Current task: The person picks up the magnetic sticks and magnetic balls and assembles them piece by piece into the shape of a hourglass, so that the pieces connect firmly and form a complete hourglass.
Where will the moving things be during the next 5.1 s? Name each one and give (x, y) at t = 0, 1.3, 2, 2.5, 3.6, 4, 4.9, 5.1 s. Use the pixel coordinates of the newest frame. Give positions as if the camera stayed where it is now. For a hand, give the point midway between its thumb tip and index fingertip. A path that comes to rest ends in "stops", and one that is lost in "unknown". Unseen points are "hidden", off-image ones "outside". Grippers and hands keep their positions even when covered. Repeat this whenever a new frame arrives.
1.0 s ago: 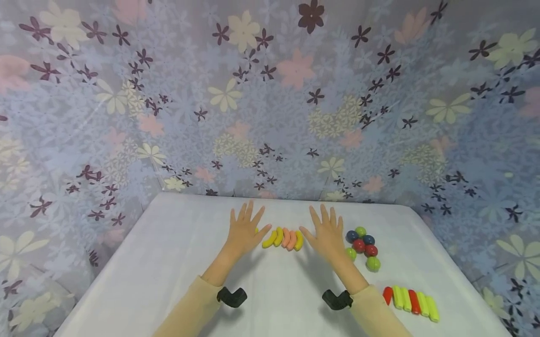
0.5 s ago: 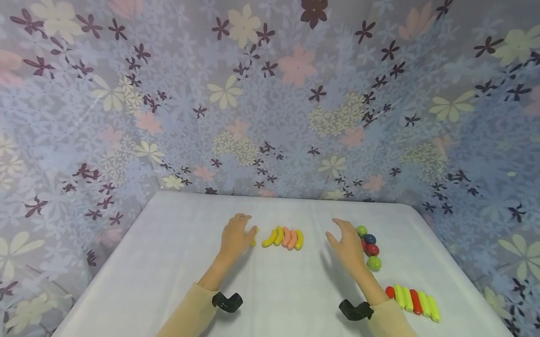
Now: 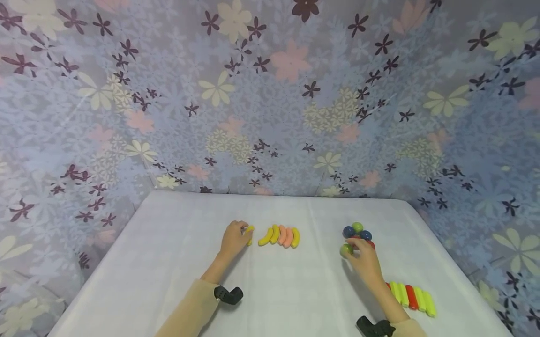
yellow curved magnetic stick: (249, 233) (251, 267) (256, 274) (252, 288) stops
green magnetic ball: (346, 250) (297, 255) (270, 263) (261, 265) (249, 263) (250, 262) stops
yellow curved magnetic stick: (296, 237) (296, 237) (296, 237) (296, 237) (295, 236) (300, 239) (275, 252) (274, 253)
left hand: (257, 228) (260, 264) (267, 268) (269, 264) (262, 261) stops
right hand: (351, 244) (301, 253) (274, 261) (267, 264) (302, 231) (308, 236) (283, 249) (281, 252)

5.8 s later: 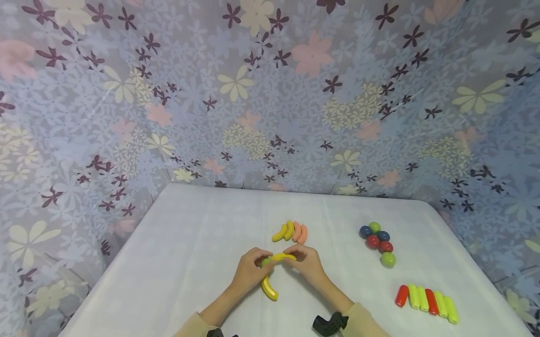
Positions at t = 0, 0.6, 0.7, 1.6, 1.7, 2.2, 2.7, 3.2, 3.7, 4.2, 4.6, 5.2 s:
yellow curved magnetic stick: (267, 289) (265, 291) (266, 290) (276, 282) (277, 281) (277, 281) (278, 285) (281, 288) (280, 292) (278, 297) stops
green magnetic ball: (266, 263) (259, 264) (257, 264) (260, 273) (260, 274) (260, 272) (261, 275) (264, 277) (264, 279) (259, 289) stops
yellow curved magnetic stick: (284, 256) (273, 255) (271, 253) (262, 251) (261, 250) (260, 251) (264, 251) (268, 254) (270, 255) (261, 261) stops
green magnetic ball: (388, 259) (388, 259) (388, 259) (387, 259) (387, 259) (388, 259) (349, 250) (299, 246) (284, 250) (272, 253) stops
left hand: (281, 258) (277, 256) (276, 254) (269, 252) (269, 251) (269, 251) (271, 253) (275, 255) stops
right hand: (290, 254) (291, 250) (299, 246) (388, 246) (395, 248) (390, 254) (355, 247) (305, 244) (290, 248) (280, 251) (285, 239) (281, 239)

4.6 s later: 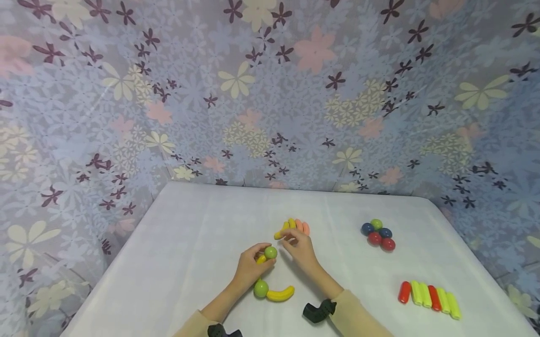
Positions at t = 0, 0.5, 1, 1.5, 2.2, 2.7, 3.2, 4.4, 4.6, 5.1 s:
yellow curved magnetic stick: (281, 295) (281, 295) (281, 295) (280, 293) (281, 295) (279, 299) (287, 289) (293, 281) stops
green magnetic ball: (261, 289) (261, 289) (261, 290) (261, 289) (261, 289) (259, 292) (266, 289) (277, 292) stops
yellow curved magnetic stick: (262, 260) (262, 260) (262, 261) (260, 260) (260, 261) (255, 280) (258, 279) (262, 284) stops
green magnetic ball: (271, 252) (271, 253) (271, 253) (269, 252) (270, 254) (271, 255) (268, 251) (259, 249) (259, 250) hidden
yellow curved magnetic stick: (282, 231) (281, 229) (284, 238) (288, 246) (288, 251) (286, 256) (282, 251) (274, 247) stops
red magnetic ball: (388, 244) (388, 244) (388, 244) (388, 244) (388, 244) (388, 244) (388, 244) (372, 237) (330, 243) (294, 252)
left hand: (281, 251) (281, 252) (281, 252) (279, 252) (281, 251) (293, 255) (289, 250) (280, 246) stops
right hand: (287, 237) (283, 237) (290, 240) (297, 246) (298, 251) (296, 255) (336, 238) (373, 234) (336, 239) (298, 250)

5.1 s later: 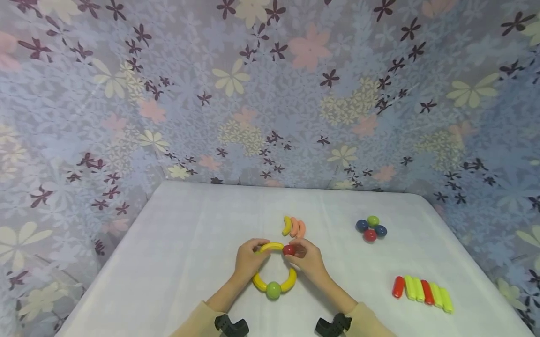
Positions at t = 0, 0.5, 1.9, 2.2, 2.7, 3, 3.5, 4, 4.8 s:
yellow curved magnetic stick: (289, 281) (289, 281) (303, 252) (303, 251) (306, 255) stops
green magnetic ball: (273, 290) (273, 290) (307, 274) (312, 272) stops
yellow curved magnetic stick: (259, 283) (259, 282) (289, 283) (298, 285) stops
red straight magnetic stick: (398, 286) (398, 286) (398, 286) (398, 286) (398, 286) (398, 287) (398, 287) (387, 276) (332, 257)
left hand: (278, 245) (277, 245) (282, 251) stops
right hand: (294, 248) (301, 255) (308, 245) (308, 244) (326, 242) (380, 255) (402, 277) (390, 270) (338, 251)

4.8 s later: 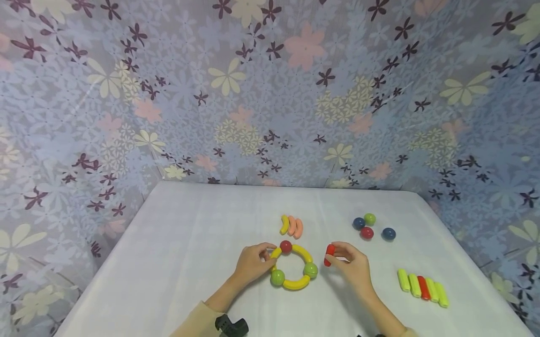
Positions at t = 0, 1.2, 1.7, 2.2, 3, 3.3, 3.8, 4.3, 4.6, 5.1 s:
yellow curved magnetic stick: (303, 253) (292, 253) (291, 254) (288, 253) stops
green magnetic ball: (310, 271) (307, 259) (305, 256) (301, 251) stops
yellow curved magnetic stick: (296, 284) (312, 278) (316, 275) (314, 266) (313, 259) stops
green magnetic ball: (278, 277) (296, 289) (307, 290) (312, 282) (318, 278) stops
yellow curved magnetic stick: (275, 254) (278, 279) (287, 286) (294, 286) (300, 287) stops
red magnetic ball: (286, 246) (278, 258) (277, 263) (278, 267) (283, 274) stops
red straight magnetic stick: (329, 255) (309, 244) (306, 242) (305, 237) (300, 236) stops
lime straight magnetic stick: (403, 280) (403, 280) (403, 280) (403, 280) (403, 276) (403, 275) (400, 275) (395, 271) (374, 262) (327, 266)
left hand: (283, 253) (287, 254) (291, 264) (291, 268) stops
right hand: (335, 248) (315, 247) (308, 241) (306, 237) (382, 251) (408, 265) (405, 268) (399, 260) (382, 253) (336, 259)

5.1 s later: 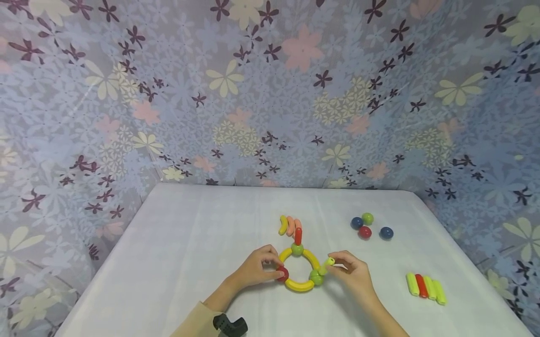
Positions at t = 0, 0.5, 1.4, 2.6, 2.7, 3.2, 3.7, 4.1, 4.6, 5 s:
yellow curved magnetic stick: (285, 254) (285, 254) (279, 267) (273, 278) stops
green magnetic ball: (297, 250) (297, 250) (287, 250) (270, 260) stops
yellow curved magnetic stick: (312, 259) (312, 259) (303, 251) (283, 250) stops
green magnetic ball: (316, 278) (316, 278) (315, 267) (299, 253) stops
yellow curved magnetic stick: (299, 286) (299, 286) (306, 284) (305, 272) stops
red magnetic ball: (282, 274) (282, 274) (287, 281) (293, 284) stops
red straight magnetic stick: (298, 236) (298, 236) (286, 237) (267, 247) stops
lime straight magnetic stick: (326, 266) (319, 268) (320, 254) (301, 241) stops
lime straight magnetic stick: (440, 292) (440, 292) (440, 292) (440, 292) (440, 292) (440, 292) (437, 292) (439, 285) (372, 258) (326, 257)
left hand: (291, 269) (291, 270) (296, 243) (277, 249) stops
right hand: (335, 259) (323, 265) (324, 253) (324, 242) (343, 244) (449, 277) (442, 280) (447, 271) (377, 248) (333, 249)

